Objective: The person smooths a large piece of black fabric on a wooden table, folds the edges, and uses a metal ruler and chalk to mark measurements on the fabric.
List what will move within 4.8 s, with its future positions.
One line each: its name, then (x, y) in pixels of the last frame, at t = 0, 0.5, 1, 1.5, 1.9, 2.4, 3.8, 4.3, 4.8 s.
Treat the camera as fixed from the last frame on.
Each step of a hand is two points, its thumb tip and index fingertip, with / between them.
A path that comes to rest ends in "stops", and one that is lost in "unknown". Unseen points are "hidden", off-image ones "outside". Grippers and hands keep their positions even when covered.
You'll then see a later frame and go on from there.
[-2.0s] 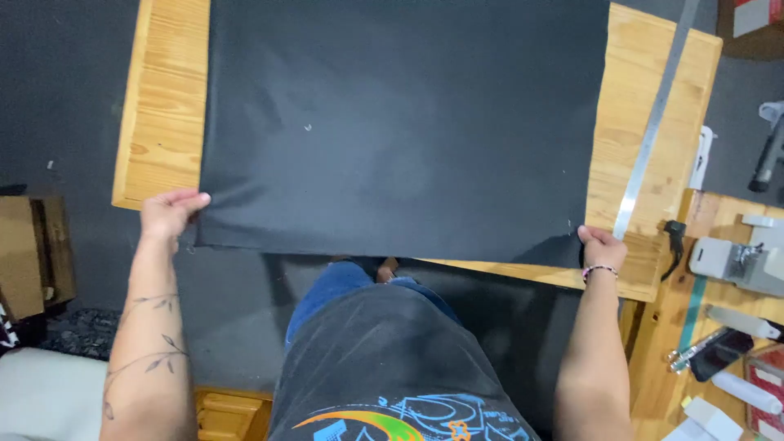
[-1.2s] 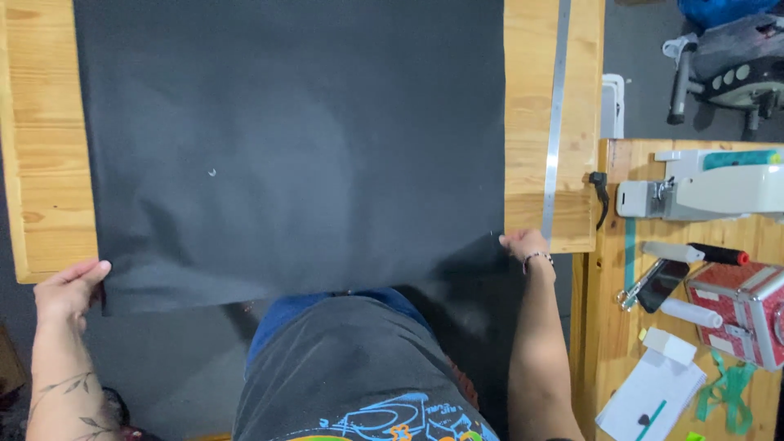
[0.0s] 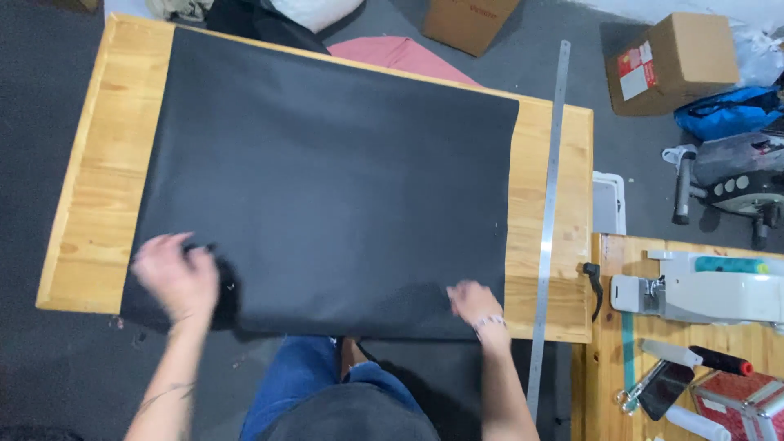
large black fabric sheet: (328, 202) (325, 195) (328, 159) (328, 164) (321, 180) (315, 176) (367, 156) (359, 152) (336, 153)
small metal sewing pin: hidden hidden hidden hidden hidden hidden (478, 167) (507, 210) (529, 242)
left hand: (196, 252)/(190, 238) (345, 120)/(348, 102) (260, 60)/(241, 27) (232, 46)/(187, 16) (188, 72)/(172, 54) (192, 72)/(173, 64) (474, 171)/(466, 160) (498, 151)/(476, 139) (357, 183)/(358, 166)
right hand: (450, 287)/(456, 312) (358, 125)/(366, 99) (438, 96)/(462, 74) (483, 100)/(508, 91) (492, 119)/(506, 116) (501, 119)/(512, 125) (475, 170)/(479, 165) (526, 173)/(513, 178) (527, 241)/(528, 241)

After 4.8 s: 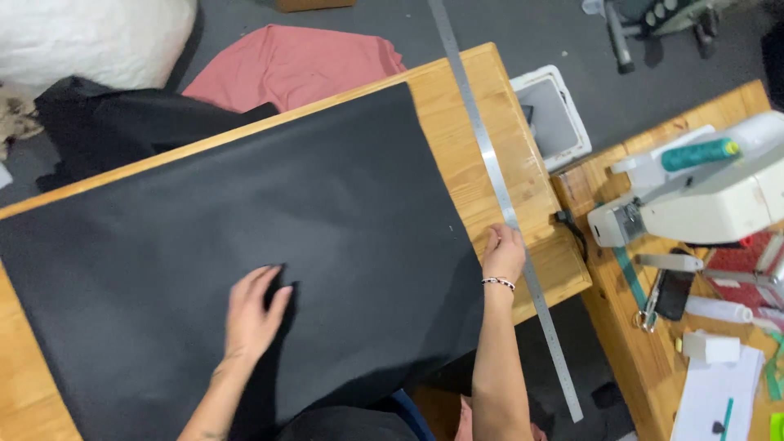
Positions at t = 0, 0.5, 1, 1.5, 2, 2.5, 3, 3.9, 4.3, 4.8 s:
large black fabric sheet: (245, 272) (268, 291) (272, 285) (268, 291) (253, 295) (260, 272) (246, 282) (259, 280) (259, 284) (270, 276)
left hand: (286, 289)/(277, 269) (128, 345)/(85, 335) (92, 377)/(77, 367) (96, 415)/(88, 412) (92, 416)/(90, 411) (65, 352)/(55, 358) (45, 317)/(42, 313) outside outside outside
right hand: (491, 229)/(493, 227) (378, 237)/(390, 204) (416, 226)/(425, 200) (457, 238)/(472, 230) (468, 238)/(471, 233) (455, 198)/(463, 192) (437, 176)/(442, 166) (489, 310)/(490, 303) (490, 311)/(494, 307) (491, 297)/(496, 292)

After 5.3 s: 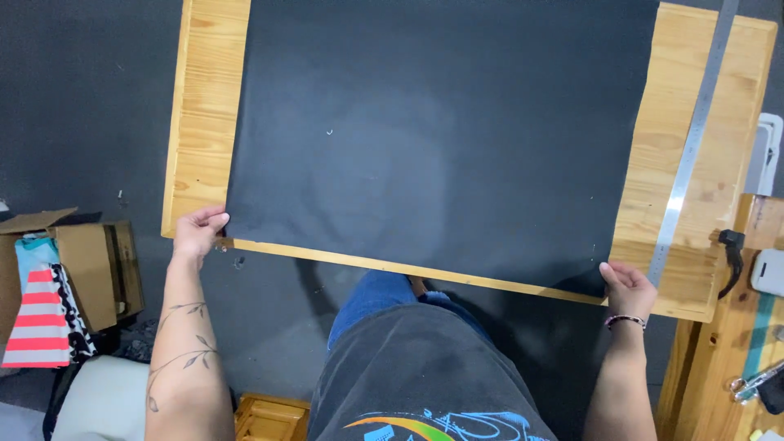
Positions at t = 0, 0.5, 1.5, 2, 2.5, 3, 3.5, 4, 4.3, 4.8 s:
large black fabric sheet: (435, 123) (425, 125) (451, 118) (497, 120) (490, 125) (486, 125) (491, 124) (492, 125) (489, 123) (483, 115)
small metal sewing pin: (593, 250) hidden hidden hidden (601, 264) (599, 270) (608, 269) (614, 264) (619, 260) hidden
left hand: (228, 216)/(226, 208) (229, 215)/(223, 211) (546, 243)/(552, 241) (592, 256)/(605, 248) (595, 259)/(607, 247) (593, 258)/(604, 248) (595, 251)/(609, 247) (589, 248)/(603, 248) (584, 248)/(600, 249) (583, 255)/(594, 251)
right hand: (601, 266)/(608, 265) (594, 268)/(605, 271) (541, 263)/(604, 259) (585, 264)/(592, 262) (588, 265)/(593, 269) (581, 273)/(582, 272) (588, 271)/(586, 268) (591, 264)/(590, 262) (592, 262)/(591, 260) (623, 217)/(643, 220)

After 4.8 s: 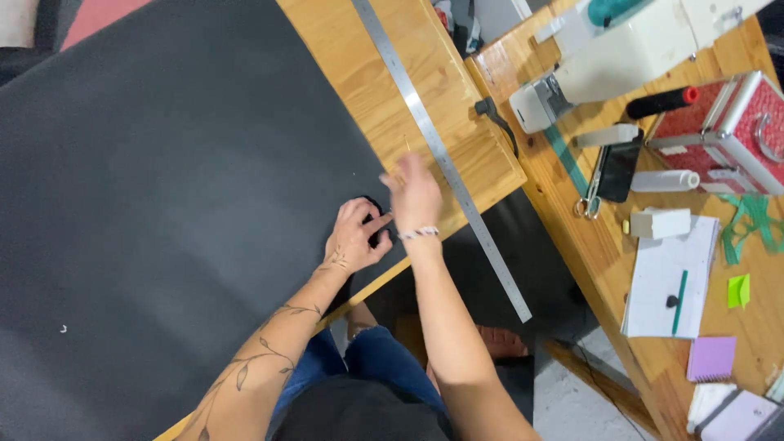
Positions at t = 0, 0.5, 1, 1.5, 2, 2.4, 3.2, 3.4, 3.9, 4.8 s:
large black fabric sheet: (169, 208) (132, 205) (158, 222) (137, 264) (132, 281) (127, 290) (131, 293) (132, 289) (129, 282) (132, 295)
small metal sewing pin: (407, 142) (407, 142) (407, 142) hidden hidden hidden hidden hidden (397, 138) (246, 342)
small metal sewing pin: hidden (293, 47) (381, 184) (385, 215) (339, 280) (342, 280) (321, 298) (327, 293) (324, 293) (318, 293)
left hand: (383, 231)/(390, 220) (390, 239)/(385, 222) (391, 229)/(388, 216) (359, 292)/(344, 269) (337, 341)/(321, 304) (339, 328)/(318, 305) (337, 335)/(316, 306) (335, 336)/(316, 304) (349, 326)/(325, 291) (258, 378)/(227, 369)
right hand: (381, 178)/(398, 166) (293, 55)/(300, 42) (387, 174)/(383, 175) (400, 219)/(397, 213) (350, 278)/(345, 276) (353, 280)/(351, 276) (325, 294)/(328, 282) (329, 289)/(334, 263) (388, 152)/(398, 133) (248, 342)/(246, 338)

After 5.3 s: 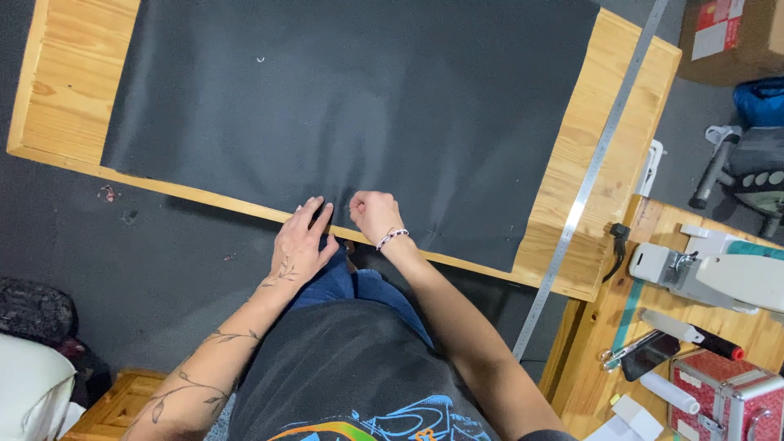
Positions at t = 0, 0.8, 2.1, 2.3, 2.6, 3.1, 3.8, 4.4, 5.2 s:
large black fabric sheet: (345, 98) (347, 99) (387, 79) (369, 71) (360, 71) (375, 66) (269, 42) (260, 40) (269, 33)
small metal sewing pin: (349, 207) (340, 208) (226, 197) stops
small metal sewing pin: hidden hidden hidden (452, 156) (465, 158) (477, 156) (464, 56) (444, 44) (445, 42)
left hand: (332, 234)/(331, 206) (326, 232)/(328, 205) (492, 193)/(459, 184) (446, 179)/(444, 172) (432, 180)/(436, 158) (440, 190)/(443, 167) (254, 189)/(251, 171) (257, 191)/(263, 188) (270, 183)/(274, 181)
right hand: (353, 212)/(351, 210) (344, 209)/(343, 205) (444, 220)/(452, 205) (451, 207)/(451, 202) (472, 163)/(478, 153) (495, 158)/(494, 157) (472, 54)/(474, 53) (447, 39)/(455, 32) (449, 39)/(459, 34)

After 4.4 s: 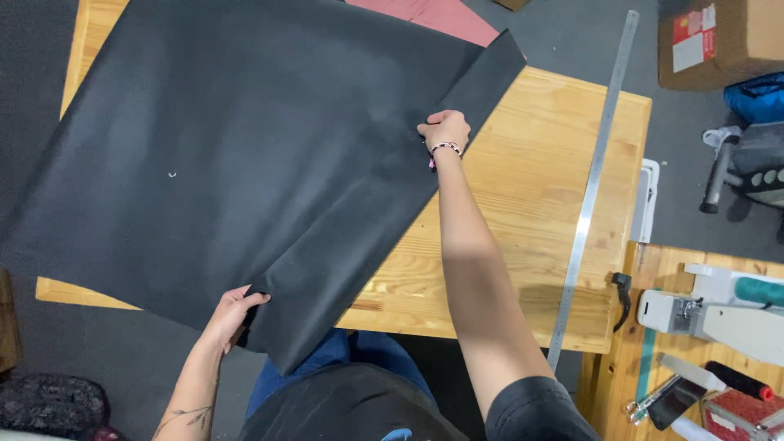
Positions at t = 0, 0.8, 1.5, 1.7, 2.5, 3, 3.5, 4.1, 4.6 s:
large black fabric sheet: (251, 165) (258, 165) (264, 176) (298, 183) (362, 182) (360, 192) (357, 201) (334, 202) (336, 197)
small metal sewing pin: (420, 130) (420, 131) (502, 147) (504, 171) (510, 263) (503, 282) (496, 279) (287, 245) (204, 274)
left hand: (262, 299)/(267, 293) (272, 296)/(276, 292) (359, 327)/(372, 328) (448, 317)/(463, 321) (468, 277)/(475, 242) (385, 312)/(379, 276) (311, 310)/(293, 276) (209, 273)/(198, 251) (164, 275)/(149, 264)
right hand: (422, 129)/(428, 122) (422, 133)/(431, 127) (505, 138)/(519, 137) (563, 192)/(574, 195) (519, 264)/(526, 263) (511, 281)/(518, 280) (500, 281)/(503, 282) (279, 252)/(280, 245) (191, 280)/(192, 277)

